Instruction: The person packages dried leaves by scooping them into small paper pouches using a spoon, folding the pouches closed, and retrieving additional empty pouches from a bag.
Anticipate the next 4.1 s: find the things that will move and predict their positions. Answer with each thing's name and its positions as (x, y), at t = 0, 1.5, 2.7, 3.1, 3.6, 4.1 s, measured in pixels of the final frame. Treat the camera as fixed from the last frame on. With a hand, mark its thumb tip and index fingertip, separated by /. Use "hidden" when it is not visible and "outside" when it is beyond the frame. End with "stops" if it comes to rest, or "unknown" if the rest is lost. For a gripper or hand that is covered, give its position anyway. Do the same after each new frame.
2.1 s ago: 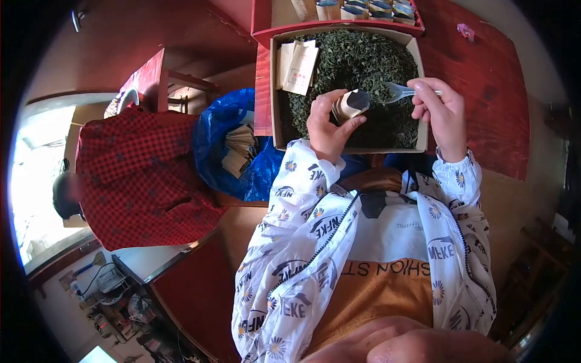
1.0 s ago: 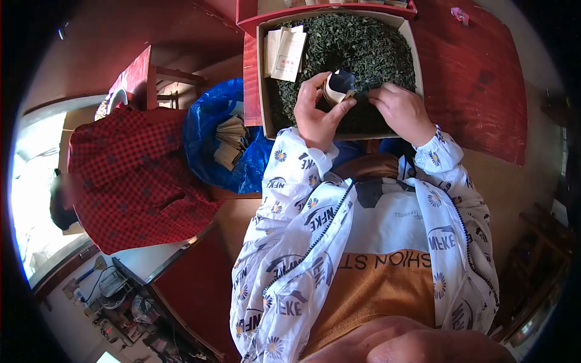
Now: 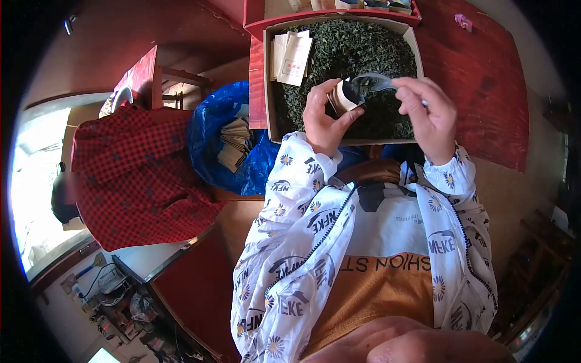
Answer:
clear plastic spoon: (389, 83) (389, 84) (393, 89) (380, 83) (374, 92) (376, 100)
left hand: (361, 113)/(339, 83) (359, 112)/(338, 84) (359, 113)/(338, 84) (360, 114)/(339, 85) (360, 114)/(333, 79) (340, 123)/(347, 88)
right hand: (403, 90)/(395, 79) (405, 89)/(396, 80) (400, 85)/(392, 84) (399, 95)/(391, 82) (389, 100)/(383, 90) (387, 105)/(384, 99)

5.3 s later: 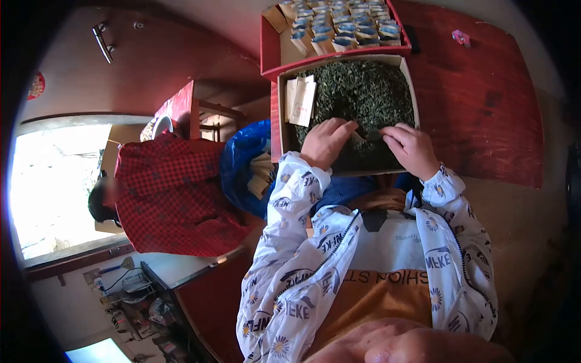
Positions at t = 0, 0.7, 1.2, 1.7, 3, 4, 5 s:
clear plastic spoon: (379, 135) (378, 137) (376, 138) (376, 135) (365, 150) (364, 151) (382, 129)
small brown paper pouch: (356, 136) (344, 129) (300, 37) (313, 46) hidden hidden (297, 50)
left hand: (348, 137)/(354, 125) (334, 128)/(331, 123) (287, 35)/(283, 32) (317, 49)/(315, 43) (360, 154)/(361, 144) (363, 156)/(361, 146) (322, 120)/(302, 111)
right hand: (388, 137)/(385, 132) (386, 139)/(383, 134) (386, 140)/(383, 135) (385, 140)/(383, 135) (483, 303)/(466, 299) (457, 315)/(453, 302) (390, 132)/(384, 127)

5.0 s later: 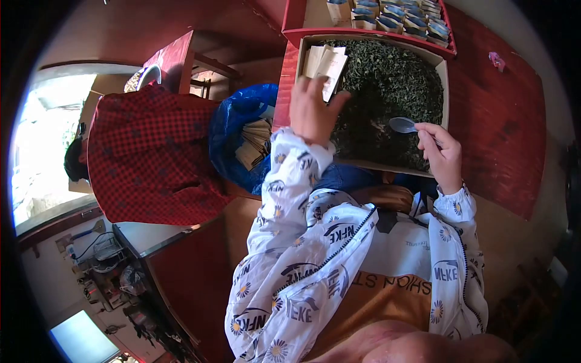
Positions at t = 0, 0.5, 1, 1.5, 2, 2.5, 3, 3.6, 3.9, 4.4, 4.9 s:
clear plastic spoon: (414, 127) (411, 124) (411, 124) (420, 121) (424, 128) (417, 123) (411, 124) (405, 125) (397, 127) (405, 122) (411, 127)
small brown paper pouch: (331, 73) (329, 66) (331, 68) (352, 84) (381, 114) (382, 119) (386, 122) stops
left hand: (351, 99)/(329, 83) (341, 86)/(316, 73) (339, 85)/(315, 71) (370, 108)/(355, 83) (385, 133)/(379, 102) (386, 134)/(382, 104) (384, 136)/(383, 107) (383, 136)/(383, 107) (384, 136)/(382, 106) (385, 137)/(379, 105) (390, 138)/(390, 110)
right hand: (422, 133)/(416, 125) (418, 137)/(412, 124) (417, 137)/(412, 123) (428, 131)/(423, 116) (437, 137)/(433, 123) (429, 130)/(423, 118) (418, 133)/(417, 126) (415, 135)/(411, 124) (403, 138)/(400, 130) (414, 115)/(404, 115) (424, 114)/(412, 119)

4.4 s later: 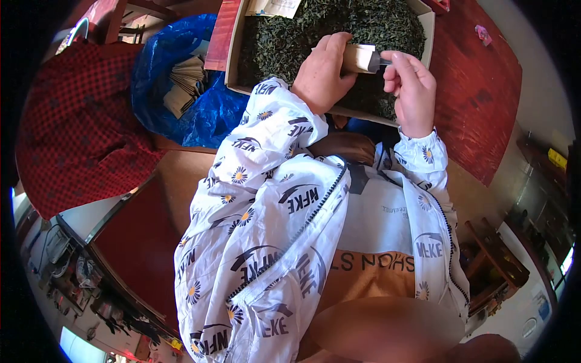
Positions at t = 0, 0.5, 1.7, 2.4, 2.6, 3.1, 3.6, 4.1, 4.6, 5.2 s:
clear plastic spoon: (382, 62) (391, 68) (351, 63) (419, 55) (402, 54) (356, 69) (402, 66) (411, 51) (381, 55) (391, 67)
small brown paper pouch: (357, 58) (360, 59) (341, 44) (352, 48) (352, 48) (344, 43) (348, 46) (348, 47) (340, 40) (345, 44)
left hand: (352, 75)/(349, 37) (361, 76)/(368, 43) (349, 64)/(341, 28) (357, 70)/(350, 33) (356, 70)/(349, 32) (354, 66)/(342, 27) (357, 70)/(348, 31) (357, 70)/(347, 29) (352, 65)/(337, 26) (355, 67)/(343, 29)
right hand: (397, 56)/(382, 54) (412, 57)/(393, 59) (358, 69)/(353, 65) (439, 65)/(425, 54) (411, 72)/(412, 60) (364, 74)/(362, 66) (418, 61)/(403, 60) (422, 70)/(420, 56) (386, 66)/(384, 58) (403, 61)/(391, 60)

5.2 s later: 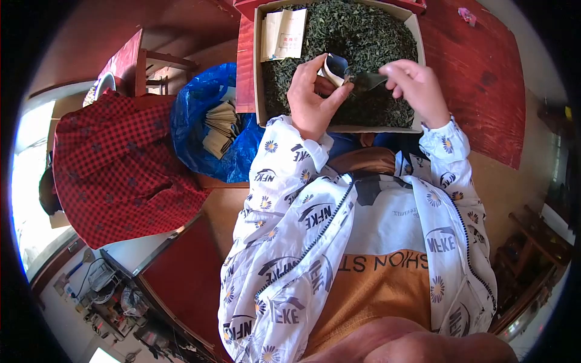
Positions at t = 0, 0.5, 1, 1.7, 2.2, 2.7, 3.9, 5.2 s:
clear plastic spoon: (380, 78) (375, 56) (385, 63) (341, 74) (344, 72) (386, 60) (395, 89) (379, 81)
small brown paper pouch: (333, 70) (337, 72) (336, 72) (334, 82) (330, 79) (325, 76) outside outside
left hand: (348, 87)/(327, 58) (350, 90)/(330, 58) (350, 91)/(329, 59) (345, 90)/(331, 64) (346, 90)/(329, 61) (346, 86)/(326, 66) outside outside
right hand: (387, 69)/(379, 71) (395, 64)/(389, 53) (398, 67)/(392, 58) (349, 95)/(342, 84) (355, 91)/(348, 80) (394, 73)/(391, 63) (406, 95)/(403, 89) (388, 90)/(387, 84)

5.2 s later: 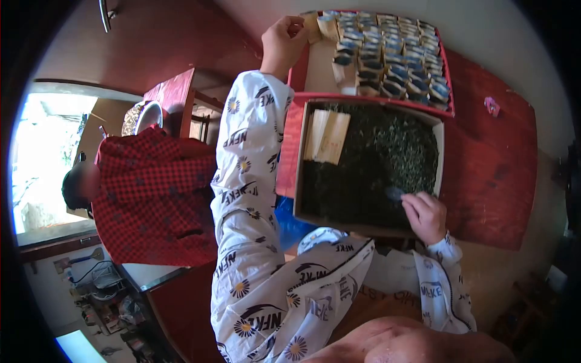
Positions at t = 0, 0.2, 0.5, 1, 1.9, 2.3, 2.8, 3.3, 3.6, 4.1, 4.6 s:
clear plastic spoon: (401, 195) (402, 198) (404, 202) (405, 207) (403, 207) (421, 204) (423, 215) (420, 214) (419, 214) (416, 213) (414, 217)
small brown paper pouch: (334, 138) (334, 138) (337, 129) (334, 130) (337, 133) (372, 179) (382, 193) (389, 199) (385, 195) (378, 203) (374, 204)
left hand: (306, 29)/(298, 21) (319, 89)/(314, 85) (344, 143)/(326, 137) (340, 141)/(329, 141) (338, 153)/(334, 152) (367, 195)/(367, 196) (374, 206)/(377, 208) (380, 215)/(381, 209) (382, 217)/(384, 186) (383, 215)/(381, 197) (383, 214)/(380, 197)
right hand: (407, 203)/(407, 199) (408, 205)/(408, 201) (409, 207)/(410, 204) (409, 212)/(410, 209) (409, 212)/(408, 208) (427, 207)/(423, 201) (429, 216)/(428, 211) (398, 217)/(400, 212) (398, 215)/(399, 210) (421, 211)/(421, 205) (421, 219)/(421, 211)

